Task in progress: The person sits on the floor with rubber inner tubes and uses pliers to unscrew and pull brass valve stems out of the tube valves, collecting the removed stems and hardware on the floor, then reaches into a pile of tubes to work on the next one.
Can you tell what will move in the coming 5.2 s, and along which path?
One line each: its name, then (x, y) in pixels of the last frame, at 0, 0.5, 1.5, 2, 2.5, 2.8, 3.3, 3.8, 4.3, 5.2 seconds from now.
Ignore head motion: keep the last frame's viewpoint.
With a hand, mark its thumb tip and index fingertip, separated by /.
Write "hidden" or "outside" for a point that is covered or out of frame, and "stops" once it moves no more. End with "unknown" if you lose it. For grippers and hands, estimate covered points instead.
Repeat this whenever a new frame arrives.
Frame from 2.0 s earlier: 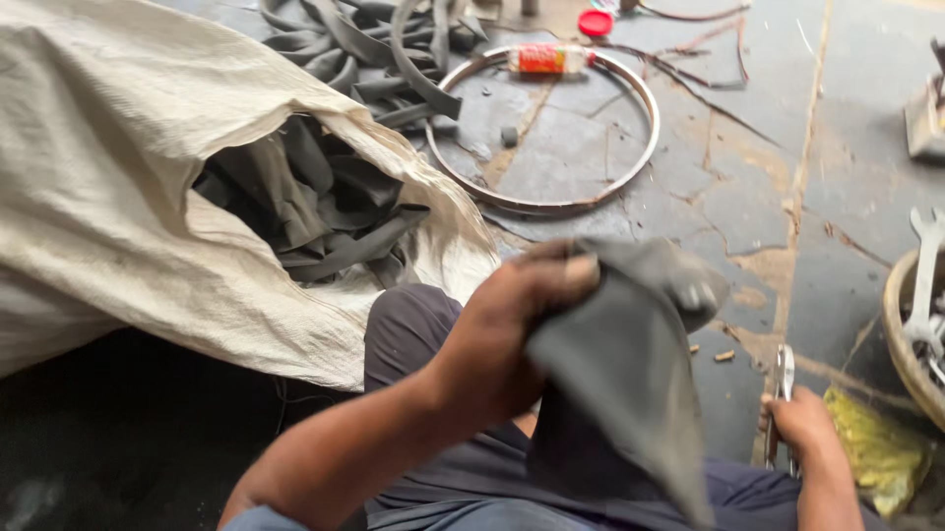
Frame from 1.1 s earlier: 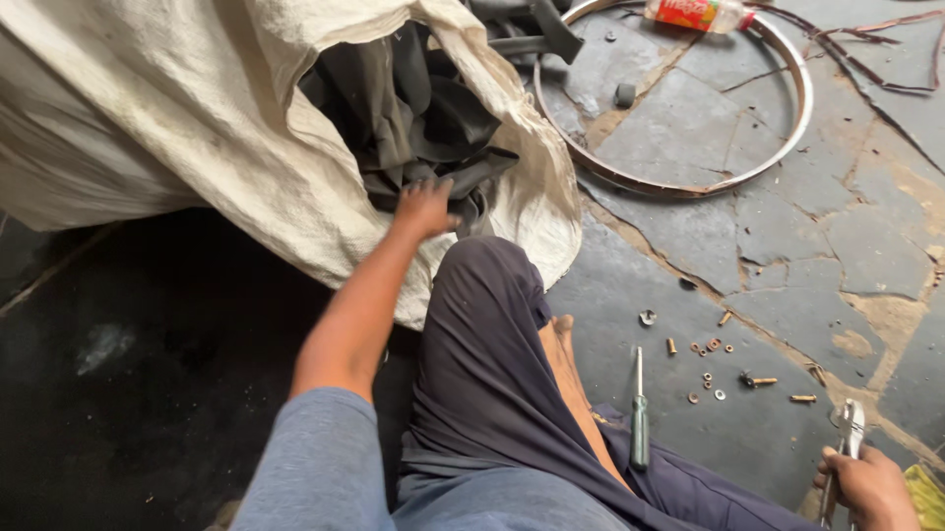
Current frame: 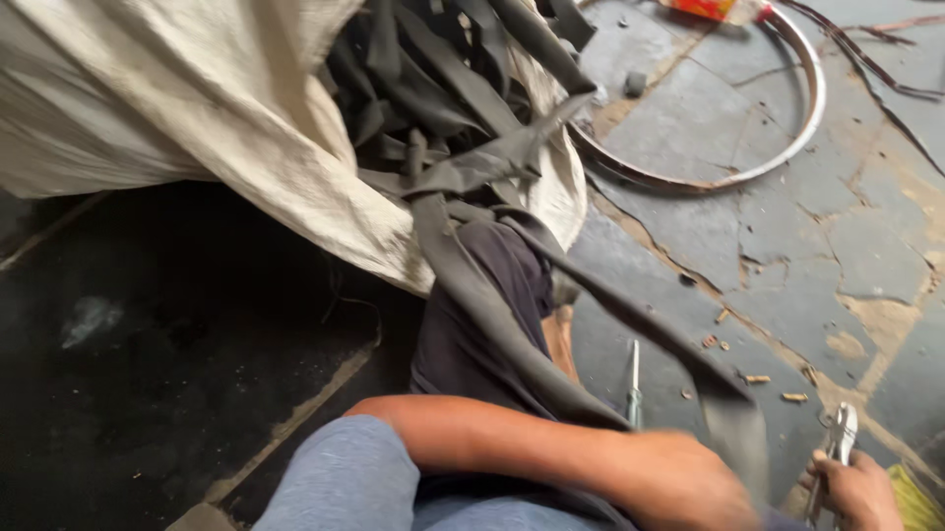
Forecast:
grey rubber inner tube with brass valve: (554, 376) (574, 391) (656, 446) (526, 400) (551, 400) (593, 441) (545, 169) (659, 309) outside (556, 359)
steel pliers: (840, 445) (827, 442) (825, 453) (859, 473) (842, 467) (840, 471) (852, 463) (864, 472) (879, 481) (659, 345)
brass valve stem: hidden hidden hidden hidden hidden hidden (648, 333) (648, 333) (653, 329) (665, 320)
left hand: outside/(714, 502) (487, 251)/(462, 223) outside (427, 319)/(432, 307) (568, 467)/(552, 463) (564, 356)/(582, 379) (375, 13)/outside unknown
right hand: (808, 442)/(810, 449) (803, 447)/(807, 448) (805, 462)/(815, 473) (822, 478)/(834, 490) (813, 481)/(829, 494) (812, 474)/(822, 486) (819, 459)/(832, 472) (829, 468)/(845, 482) (844, 462)/(845, 468) (642, 357)/(652, 337)

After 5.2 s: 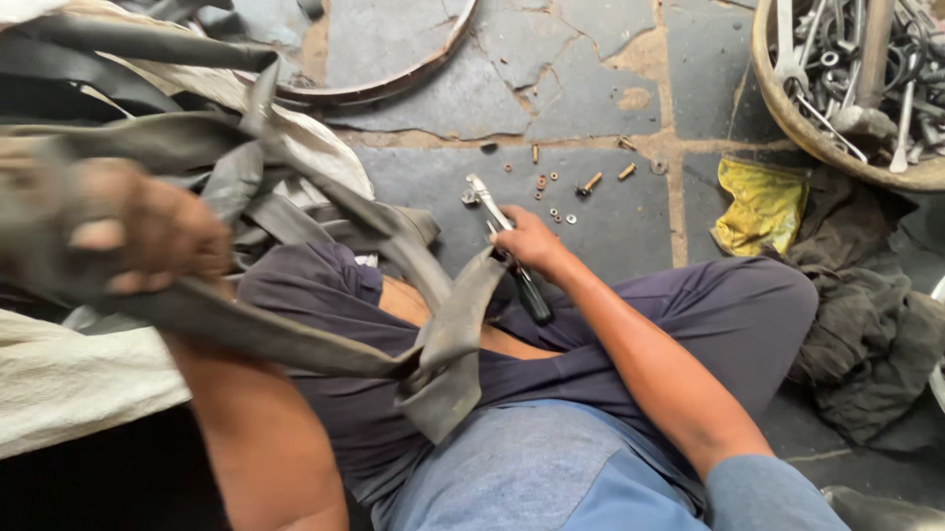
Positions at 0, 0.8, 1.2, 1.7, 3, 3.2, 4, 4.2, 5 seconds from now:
grey rubber inner tube with brass valve: (347, 347) (409, 295) (419, 298) (412, 284) (423, 250) (426, 242) (434, 240) (432, 239) (431, 231)
steel pliers: (495, 215) (503, 222) (518, 214) (521, 205) (455, 177) stops
brass valve stem: (475, 196) (470, 190) (544, 164) stops
left hand: (6, 220)/(59, 163) (269, 128)/(321, 130) (286, 130)/(343, 142) (292, 121)/(333, 126) (356, 110)/(379, 123) (366, 105)/(381, 110) (381, 121)/(389, 117) (371, 121)/(379, 112) (376, 99)/(384, 93)
right hand: (492, 236)/(489, 211) (513, 248)/(510, 218) (519, 242)/(524, 212) (510, 222)/(514, 207) (514, 127)/(535, 111) (568, 80)/(579, 42) (631, 115)/(626, 100) (708, 125)/(709, 123) (665, 125)/(671, 97)

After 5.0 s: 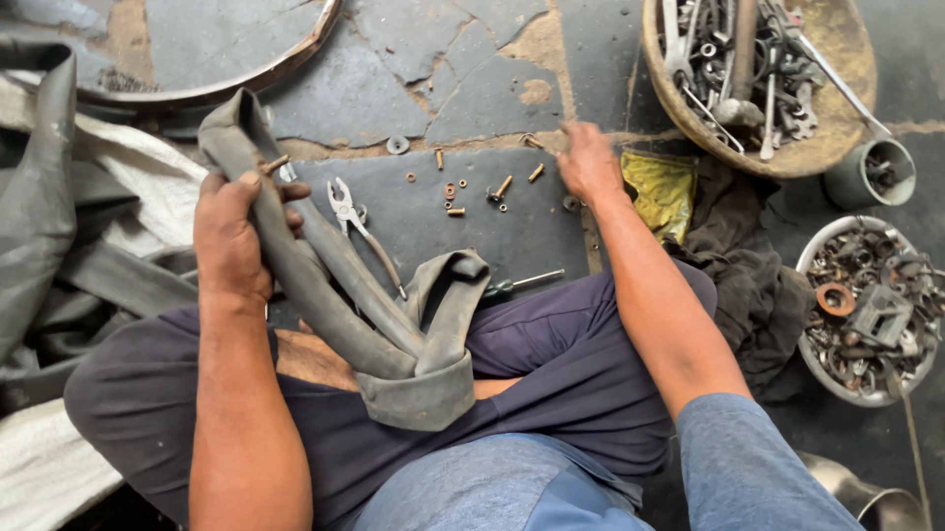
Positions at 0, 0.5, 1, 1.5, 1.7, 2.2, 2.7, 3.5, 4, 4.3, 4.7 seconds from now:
grey rubber inner tube with brass valve: (340, 310) (335, 308) (332, 297) (321, 310) (304, 323) (334, 322) (331, 307) (348, 296) (338, 302) (325, 298) (327, 299)
steel pliers: (357, 226) (357, 226) (357, 226) (351, 213) (355, 241) (479, 174) (447, 247) (512, 255) (385, 314) (380, 310) (389, 295)
left hand: (249, 175)/(258, 163) (237, 164)/(247, 153) (260, 170)/(255, 131) (224, 126)/(271, 143) (219, 171)/(274, 158) (172, 159)/(257, 166) (105, 147)/(236, 176) (257, 138)/(342, 189) (279, 157)/(354, 195) (262, 162)/(346, 198) (288, 174)/(352, 201)
right hand: (562, 153)/(564, 124) (497, 173)/(491, 162) (427, 168)/(415, 134) (348, 240)/(375, 229) (332, 245)/(353, 246) (489, 207)/(465, 204) (447, 271)/(452, 272) (516, 292)/(518, 301) (455, 419)/(394, 378) (459, 413)/(387, 372) (470, 369)/(399, 362)

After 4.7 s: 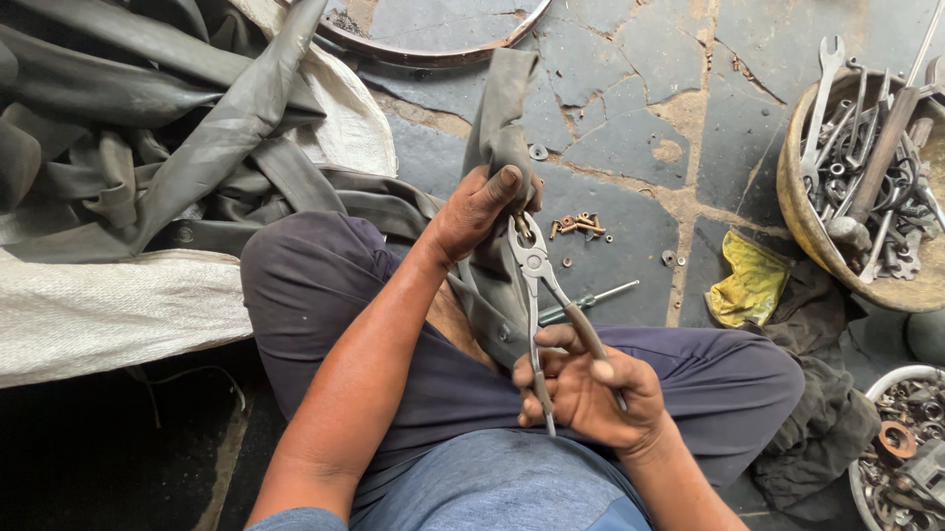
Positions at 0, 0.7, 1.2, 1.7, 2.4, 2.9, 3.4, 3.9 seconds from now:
grey rubber inner tube with brass valve: (484, 273) (491, 285) (493, 286) (499, 273) (504, 266) (499, 272) (501, 265) (500, 257)
steel pliers: (540, 288) (547, 272) (558, 264) (559, 292) (552, 275) (560, 256) (555, 276) (542, 275)
left hand: (512, 169)/(526, 205) (552, 187)/(518, 203) (540, 200)/(502, 211) (519, 145)/(528, 191) (527, 170)/(528, 193) (548, 183)/(519, 198) (512, 144)/(516, 180) (517, 162)/(527, 182)
right hand: (602, 367)/(540, 342) (563, 349)/(561, 350) (588, 321)/(598, 310) (613, 361)/(561, 334) (613, 332)/(564, 330) (577, 321)/(583, 299) (596, 347)/(566, 321) (594, 353)/(555, 326)

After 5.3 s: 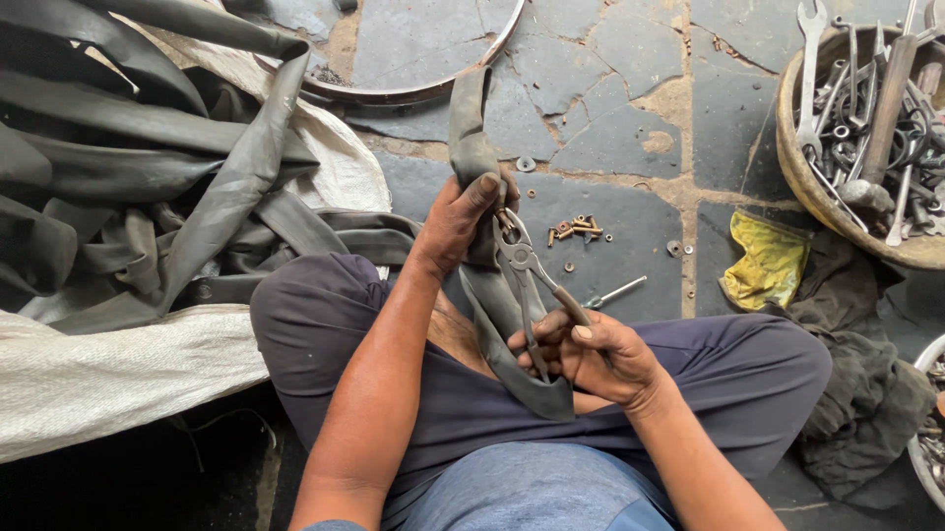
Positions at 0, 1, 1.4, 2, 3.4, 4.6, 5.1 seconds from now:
grey rubber inner tube with brass valve: (487, 277) (484, 264) (495, 270) (513, 296) (509, 301) stops
left hand: (492, 175)/(510, 192) (490, 167)/(474, 188) (548, 223)/(538, 223) (553, 221)/(542, 236) (546, 225)/(525, 232) stops
right hand: (579, 330)/(542, 328) (549, 324)/(562, 305) (533, 239)/(520, 248) (560, 235)/(544, 251) (546, 238)/(535, 254) (546, 235)/(547, 243) (546, 244)/(541, 246)

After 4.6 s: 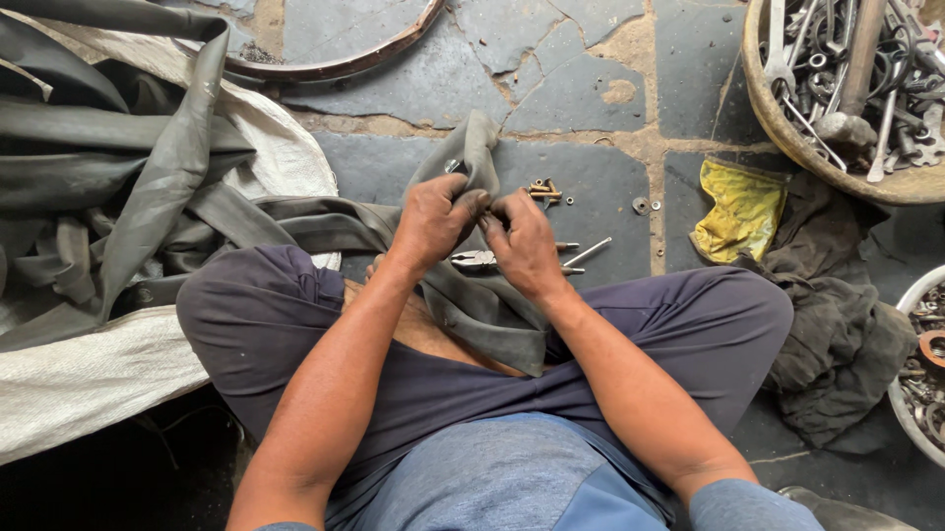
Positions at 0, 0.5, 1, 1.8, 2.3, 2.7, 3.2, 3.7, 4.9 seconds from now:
right hand: (487, 208)/(491, 216) (491, 217)/(488, 220) (499, 209)/(488, 224) (484, 217)/(487, 216) (488, 211)/(489, 211) (495, 207)/(487, 212) (497, 209)/(486, 220) (495, 208)/(483, 219) (516, 184)/(496, 207)

